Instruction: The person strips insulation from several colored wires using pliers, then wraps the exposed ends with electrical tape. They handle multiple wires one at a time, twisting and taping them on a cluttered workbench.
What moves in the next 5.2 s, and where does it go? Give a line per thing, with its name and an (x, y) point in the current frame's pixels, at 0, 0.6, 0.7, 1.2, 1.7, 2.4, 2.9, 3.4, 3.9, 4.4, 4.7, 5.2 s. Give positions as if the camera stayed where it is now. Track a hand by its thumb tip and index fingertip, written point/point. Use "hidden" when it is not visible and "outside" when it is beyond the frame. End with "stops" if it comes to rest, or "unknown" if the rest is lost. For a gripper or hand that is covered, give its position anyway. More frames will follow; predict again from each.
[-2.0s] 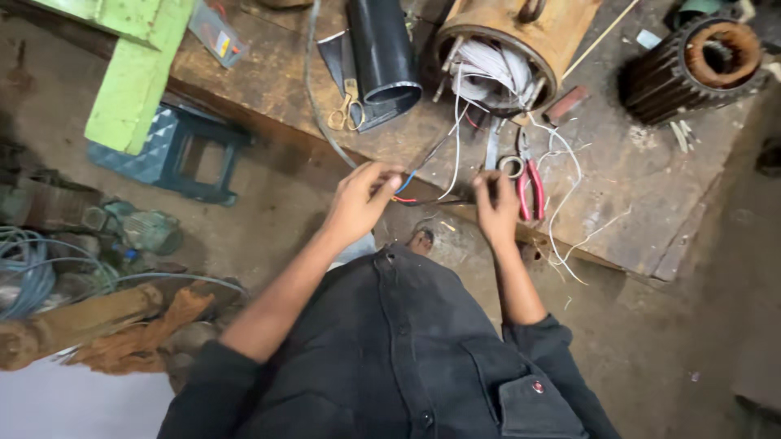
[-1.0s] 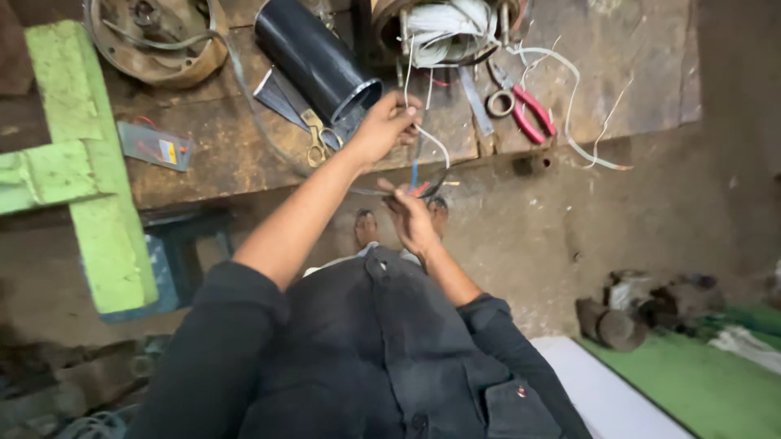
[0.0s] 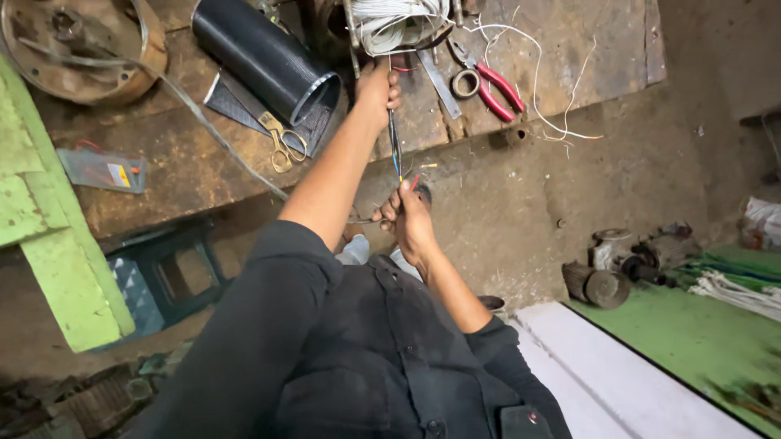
grey cable with colored wire ends: (248, 167) (261, 172) (261, 173) (253, 169) (247, 165) (272, 182) (293, 186) (298, 188) (300, 184) (297, 174) (283, 163) (253, 164)
reddish sandpaper piece: outside outside outside outside outside outside outside outside outside (459, 114) (466, 95) (418, 126)
left hand: (393, 38)/(397, 47) (394, 84)/(412, 92) (402, 83)/(412, 89) (396, 38)/(400, 39) (400, 60)/(402, 66) (415, 190)/(416, 178) (430, 181)/(427, 173) (420, 186)/(412, 179) (407, 165)/(399, 157) (409, 144)/(418, 128) (406, 148)/(413, 130) (392, 153)/(408, 146)
right hand: (406, 180)/(395, 205) (405, 175)/(394, 198) (403, 175)/(395, 200) (405, 179)/(397, 204) (410, 187)/(397, 188) (483, 160)/(469, 164) (442, 181)/(440, 167) (499, 106)/(494, 95) outside (460, 133)/(457, 119) (465, 115)/(451, 97) (434, 132)/(417, 114)

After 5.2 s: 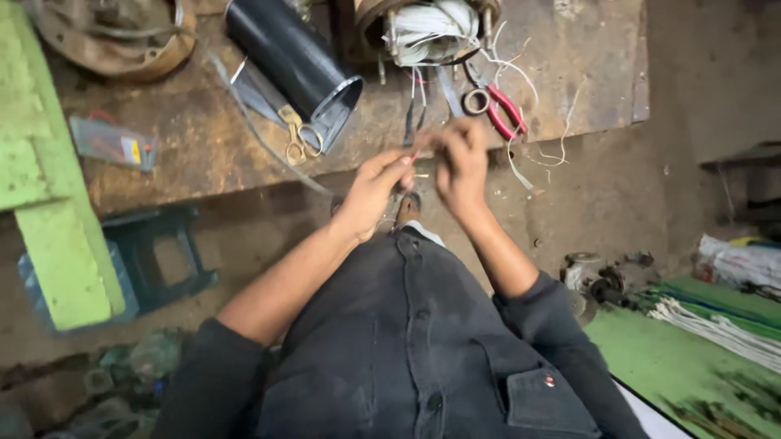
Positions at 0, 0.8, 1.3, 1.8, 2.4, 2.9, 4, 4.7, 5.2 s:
grey cable with colored wire ends: (278, 160) (256, 163) (251, 153) (250, 154) (252, 156) (250, 156) (256, 157) (254, 161) (248, 157)
reddish sandpaper piece: (439, 141) (436, 192) (409, 160) (426, 146) (403, 151) (424, 145) (449, 135) (421, 180) (428, 208)
left hand: (410, 164)/(424, 158) (405, 188)/(414, 177) (389, 151)/(411, 139) (386, 151)/(405, 141) (389, 150)/(412, 139) (408, 162)/(429, 155) (404, 167)/(422, 152) (410, 179)/(415, 172) (408, 188)/(413, 178)
right hand: (450, 149)/(438, 131) (436, 193)/(438, 170) (427, 152)/(424, 138) (430, 142)/(424, 126) (433, 142)/(426, 126) (439, 150)/(438, 137) (442, 150)/(435, 134) (422, 182)/(421, 156) (434, 202)/(419, 189)

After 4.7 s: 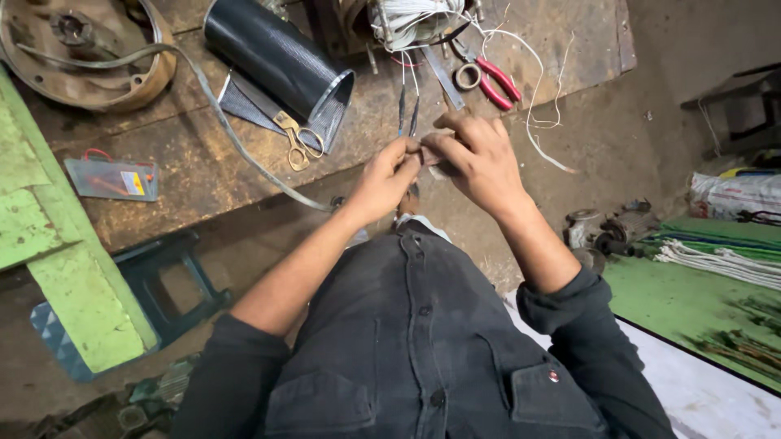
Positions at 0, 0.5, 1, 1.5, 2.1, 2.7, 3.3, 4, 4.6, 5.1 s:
grey cable with colored wire ends: (261, 168) (258, 165) (256, 157) (261, 165) (264, 168) (258, 167) (263, 166) (279, 156) (313, 173) (335, 178)
reddish sandpaper piece: (437, 159) (451, 184) (473, 144) (443, 156) (455, 136) (465, 110) (436, 125) (467, 63) (517, 28) (525, 46)
left hand: (418, 161)/(421, 154) (419, 170)/(423, 159) (415, 173)/(420, 161) (413, 146)/(421, 139) (417, 161)/(422, 152) (410, 143)/(422, 132) (410, 139)/(424, 125) (411, 120)/(426, 105) (421, 158)/(417, 139) (429, 162)/(426, 150)
right hand: (433, 161)/(430, 135) (450, 178)/(435, 168) (438, 148)/(436, 141) (437, 154)/(432, 131) (439, 151)/(439, 152) (446, 122)/(446, 105) (436, 127)/(437, 111) (460, 85)/(455, 69) (477, 85)/(487, 70) (448, 163)/(448, 154)

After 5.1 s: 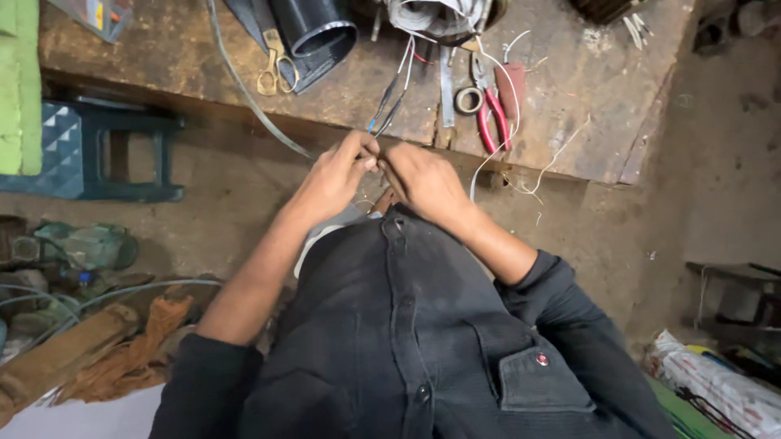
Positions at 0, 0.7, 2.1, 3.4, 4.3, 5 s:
grey cable with colored wire ends: (262, 117) (244, 99) (216, 66) stops
long white lead wire: (517, 117) (502, 80) (368, 160) (354, 172) (353, 170) (366, 167)
left hand: (368, 158)/(371, 144) (365, 146)/(366, 135) (429, 40)/(430, 63) (428, 49)/(426, 69) stops
right hand: (388, 170)/(392, 162) (503, 103)/(513, 76) (364, 159)/(359, 149) (361, 168)/(368, 162) (356, 177)/(368, 183) (366, 178)/(372, 171)

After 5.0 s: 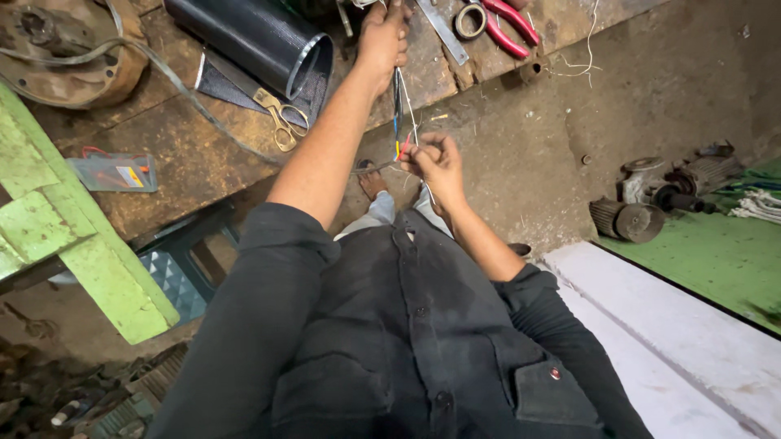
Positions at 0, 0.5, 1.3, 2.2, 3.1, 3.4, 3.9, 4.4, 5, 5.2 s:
grey cable with colored wire ends: (239, 141) (243, 143) (247, 141) (305, 141) (286, 137) (278, 136) (252, 134) stops
long white lead wire: (416, 141) (411, 139) (467, 124) (441, 49) outside (465, 11) (474, 50) (492, 100) (475, 98) (472, 100)
flat steel knife blade: (443, 33) (443, 33) (443, 33) outside (489, 57) (470, 24) (459, 47) outside (472, 96) (468, 79)
left hand: outside/(411, 5) outside/(408, 1) (454, 127)/(461, 109) (438, 60)/(430, 52) (442, 20)/(436, 9) (447, 37)/(439, 17) (455, 68)/(457, 61) (480, 113)/(461, 120) (463, 109)/(449, 111) (462, 115)/(445, 113)
right hand: (417, 150)/(417, 141) (412, 142)/(409, 141) (472, 126)/(472, 126) (444, 16)/(443, 9) (516, 83)/(492, 48) (476, 57)/(464, 6) (471, 77)/(459, 51) outside (477, 132)/(472, 67) (472, 118)/(472, 60)

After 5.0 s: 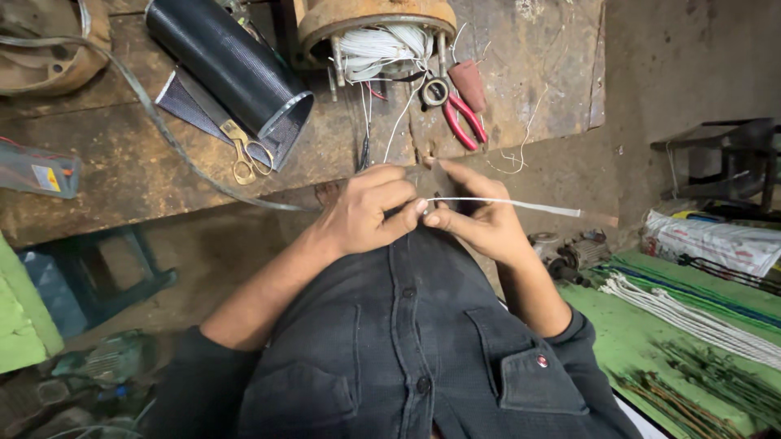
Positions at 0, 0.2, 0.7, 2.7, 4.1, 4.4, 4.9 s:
grey cable with colored wire ends: (225, 190) (223, 189) (223, 188) (240, 186) (291, 208) (289, 216) (255, 203)
long white lead wire: (432, 200) (430, 200) (439, 212) (391, 169) (385, 155) (387, 179) (372, 175)
flat steel knife blade: (432, 205) (433, 196) (439, 196) hidden (511, 34) stops
left hand: (421, 207)/(409, 204) (420, 211)/(406, 204) (424, 221)/(414, 212) (387, 177)/(373, 185) (421, 203)/(410, 181) (407, 212)/(409, 200) (406, 210)/(408, 196)
right hand: (428, 221)/(432, 167) (426, 212)/(433, 164) (440, 219)/(429, 182) unknown

